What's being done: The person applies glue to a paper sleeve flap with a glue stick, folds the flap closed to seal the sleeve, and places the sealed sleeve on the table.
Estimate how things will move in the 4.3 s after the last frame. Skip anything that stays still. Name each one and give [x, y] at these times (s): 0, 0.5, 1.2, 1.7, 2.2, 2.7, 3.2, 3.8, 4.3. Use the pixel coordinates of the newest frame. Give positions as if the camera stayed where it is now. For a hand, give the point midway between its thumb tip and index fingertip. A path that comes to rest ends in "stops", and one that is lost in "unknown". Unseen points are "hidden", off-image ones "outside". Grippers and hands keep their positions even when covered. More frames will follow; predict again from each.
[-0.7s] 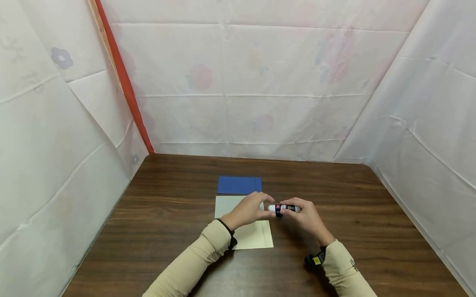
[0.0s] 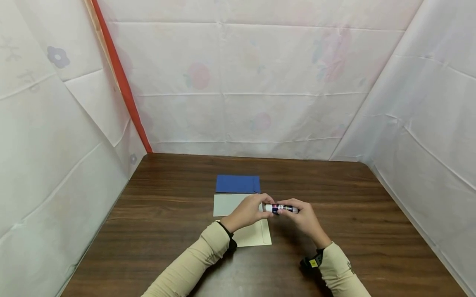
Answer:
right hand: [272, 209] [274, 211] [278, 217] [276, 222] stops

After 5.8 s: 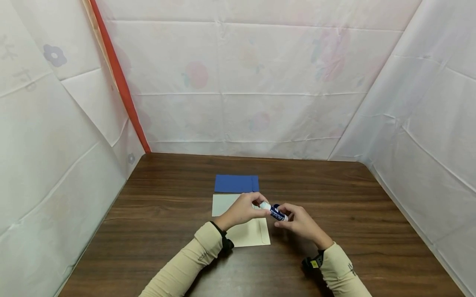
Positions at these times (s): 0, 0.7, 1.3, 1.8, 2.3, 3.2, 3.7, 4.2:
blue and white glue stick: [274, 212] [276, 210] [281, 209] [287, 207] [290, 208] stops
right hand: [269, 220] [265, 213] [270, 211] [276, 209] [279, 210] stops

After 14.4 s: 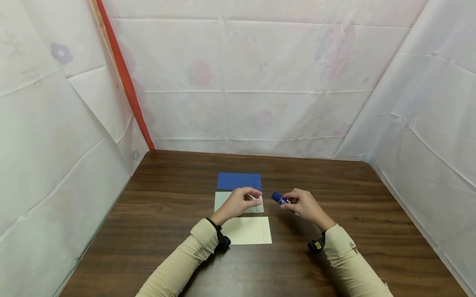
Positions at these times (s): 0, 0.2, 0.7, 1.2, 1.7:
blue and white glue stick: [285, 202] [288, 203] [293, 201] [298, 201] [301, 203]
dark blue glue stick cap: [277, 197] [280, 195] [285, 194] [290, 194] [294, 195]
left hand: [256, 200] [254, 199] [248, 197] [244, 196] [241, 194]
right hand: [276, 203] [278, 202] [284, 200] [290, 200] [292, 202]

